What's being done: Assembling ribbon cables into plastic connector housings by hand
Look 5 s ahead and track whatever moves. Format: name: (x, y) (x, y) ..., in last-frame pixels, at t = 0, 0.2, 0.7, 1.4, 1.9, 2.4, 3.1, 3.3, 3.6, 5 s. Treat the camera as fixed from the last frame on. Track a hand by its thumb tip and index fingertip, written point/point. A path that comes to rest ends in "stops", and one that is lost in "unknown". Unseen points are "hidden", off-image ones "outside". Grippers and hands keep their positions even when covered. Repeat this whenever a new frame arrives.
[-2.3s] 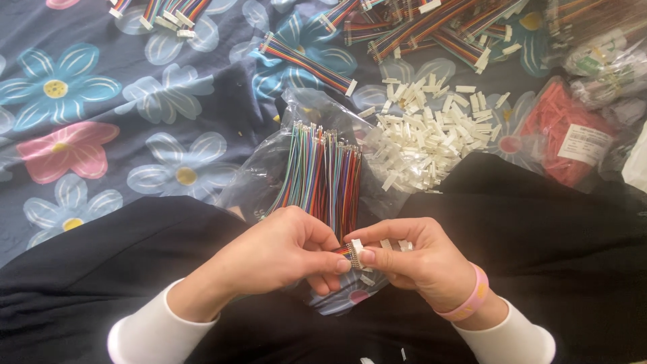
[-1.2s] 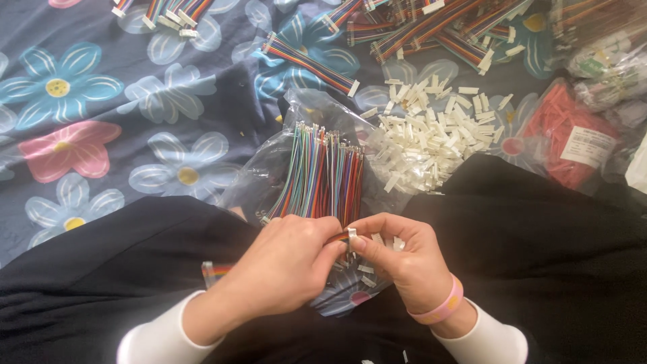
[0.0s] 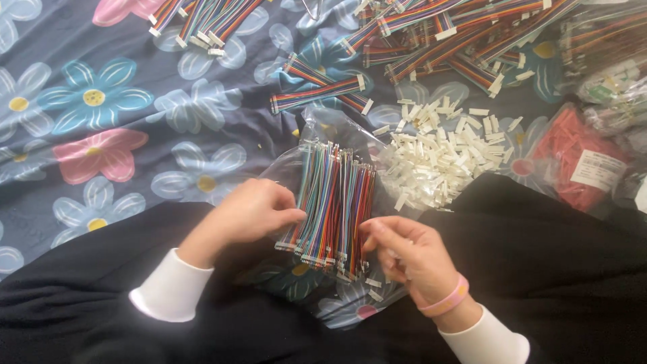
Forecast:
rainbow ribbon cable: hidden (292, 192) (298, 204) (347, 214) (324, 221) (320, 232) (338, 295) (340, 299) (331, 299) (315, 304)
handful of white connector housings: (359, 273) (345, 280) (350, 298) (377, 297) hidden hidden hidden hidden hidden (401, 270)
left hand: (298, 218)/(287, 223) (307, 217)/(296, 234) (293, 215)/(316, 232) (357, 276)/(378, 258) (316, 205)/(332, 201) (308, 195)/(327, 187) (367, 262)/(378, 265) (367, 267)/(381, 266) (366, 257)/(380, 260) (359, 282)/(369, 288)
right hand: (378, 229)/(366, 226) (318, 264)/(303, 271) (327, 267)/(316, 287) (362, 270)/(350, 293) (351, 282)/(333, 294) (349, 304)/(326, 288) (371, 237)/(360, 241) (377, 239)/(363, 251) (371, 235)/(359, 244) (375, 268)/(361, 264)

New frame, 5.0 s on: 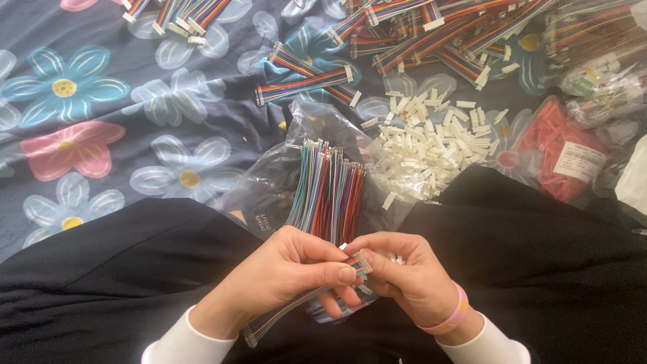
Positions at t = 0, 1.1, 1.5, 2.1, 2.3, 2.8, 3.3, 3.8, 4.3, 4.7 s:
rainbow ribbon cable: (303, 297) (288, 288) (287, 286) (335, 252) (333, 255) (328, 252) (282, 243) (281, 63) stops
rainbow ribbon cable: hidden hidden hidden hidden hidden hidden hidden hidden (305, 213) (311, 240)
white connector housing: (345, 248) (360, 261) (356, 259) (347, 248) (346, 248) (344, 247) (354, 226) (330, 69) stops
handful of white connector housings: (392, 259) (399, 256) (396, 254) (387, 254) (389, 253) (387, 253) (396, 238) (403, 231) (329, 281) (350, 312)
left hand: (349, 275)/(360, 281) (342, 282)/(341, 292) (340, 279)/(338, 288) (338, 268)/(334, 282) (332, 269)/(336, 287) (329, 264)/(323, 280) (337, 240)/(327, 248) (289, 195)/(272, 192) (300, 228)/(294, 245) (309, 248)/(323, 267)
right hand: (365, 258)/(350, 254) (374, 270)/(357, 260) (366, 268)/(353, 261) (353, 260)/(344, 251) (354, 260)/(345, 250) (350, 260)/(344, 249) (359, 238)/(352, 224) (390, 194)/(376, 192) (295, 274)/(283, 292) (321, 294)/(309, 310)

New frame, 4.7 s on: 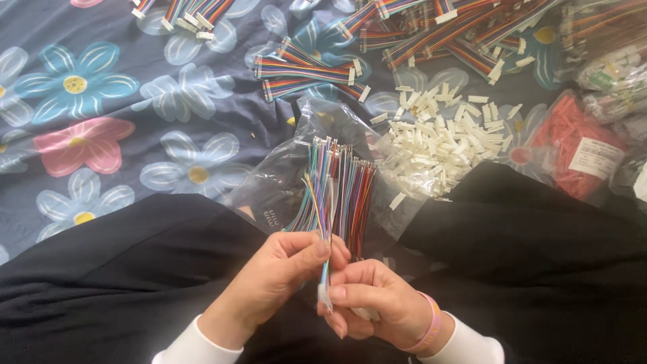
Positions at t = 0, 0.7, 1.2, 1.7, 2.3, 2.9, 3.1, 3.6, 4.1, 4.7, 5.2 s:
rainbow ribbon cable: (326, 241) (337, 215) (323, 217) (330, 285) (325, 287) (342, 239) (322, 274) (300, 288) (310, 284) (290, 289) (288, 290)
white connector housing: hidden hidden hidden hidden hidden hidden hidden (366, 227) (360, 249) (365, 262) (360, 268)
handful of white connector housings: (364, 312) (387, 281) (391, 290) (408, 230) hidden hidden hidden (393, 253) (402, 281) (407, 270) (404, 263)
left hand: (324, 249)/(337, 268) (352, 249)/(366, 249) (302, 172)/(319, 164) (359, 246)/(365, 261) (357, 250)/(368, 249) (352, 247)/(358, 245) (346, 240)/(359, 244) (343, 259)/(358, 258) (354, 270)/(367, 274) (346, 285)/(342, 295) (340, 285)/(337, 298)
right hand: (335, 294)/(324, 310) (353, 282)/(344, 283) (356, 289)/(345, 287) (363, 230)/(352, 230) (385, 225)/(362, 233) (361, 216)/(348, 224) (370, 207)/(341, 221) (377, 235)/(356, 212) (371, 260)/(355, 251) (377, 268)/(361, 262) (371, 273)/(355, 269)

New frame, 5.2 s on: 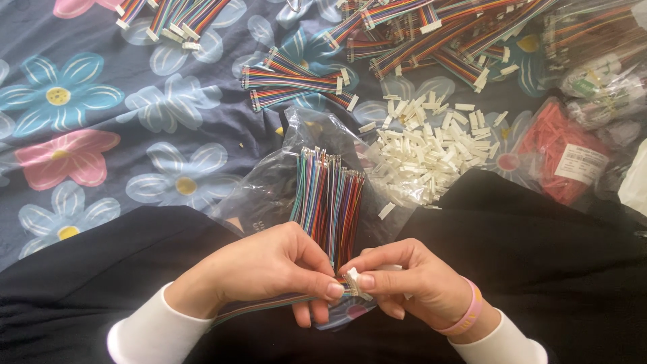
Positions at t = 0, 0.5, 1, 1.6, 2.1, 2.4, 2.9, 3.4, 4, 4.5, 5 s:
rainbow ribbon cable: (281, 300) (276, 300) (278, 303) (336, 265) (301, 272) (292, 278) (285, 285) (330, 265) (284, 259) (283, 217) (313, 80)
white connector housing: (353, 276) (350, 267) (348, 260) (346, 261) (356, 247) (355, 246) (353, 251) (351, 248) (348, 252) (357, 219) (365, 79)
handful of white connector housings: (396, 271) (388, 262) (384, 262) (382, 266) (391, 250) (392, 248) (392, 250) (387, 249) (385, 253) (389, 232) hidden
left hand: (333, 294)/(330, 307) (333, 289)/(330, 300) (334, 282)/(329, 295) (328, 275)/(319, 299) (323, 249)/(325, 261) (316, 245)/(328, 242) (318, 255)/(320, 260) (325, 260)/(325, 263) (320, 256)/(320, 256) (330, 219)/(323, 228) (311, 187)/(285, 190)
right hand: (364, 282)/(348, 278) (361, 274)/(347, 269) (353, 272)/(343, 262) (348, 273)/(340, 265) (360, 256)/(353, 246) (361, 254)/(354, 245) (362, 259)/(352, 250) (359, 256)/(349, 249) (352, 263)/(345, 253) (361, 235)/(351, 219) (392, 197)/(377, 198)

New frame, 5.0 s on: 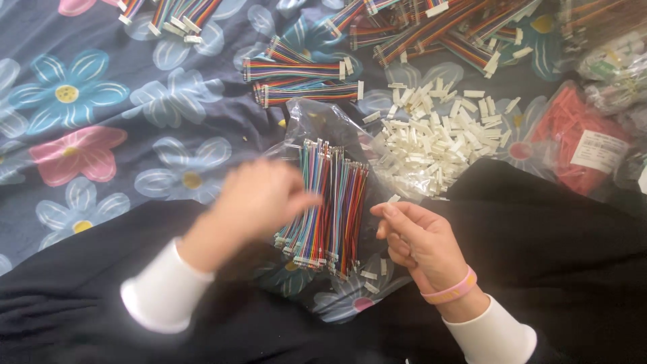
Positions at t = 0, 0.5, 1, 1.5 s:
rainbow ribbon cable: hidden (311, 215) (339, 233) (332, 228)
left hand: (313, 200)/(288, 203) (305, 234)/(290, 255) (327, 259)/(345, 261) (357, 281)/(378, 272)
right hand: (391, 209)/(377, 210) (322, 265)/(307, 278) (339, 295)/(307, 302) (358, 296)/(359, 323)

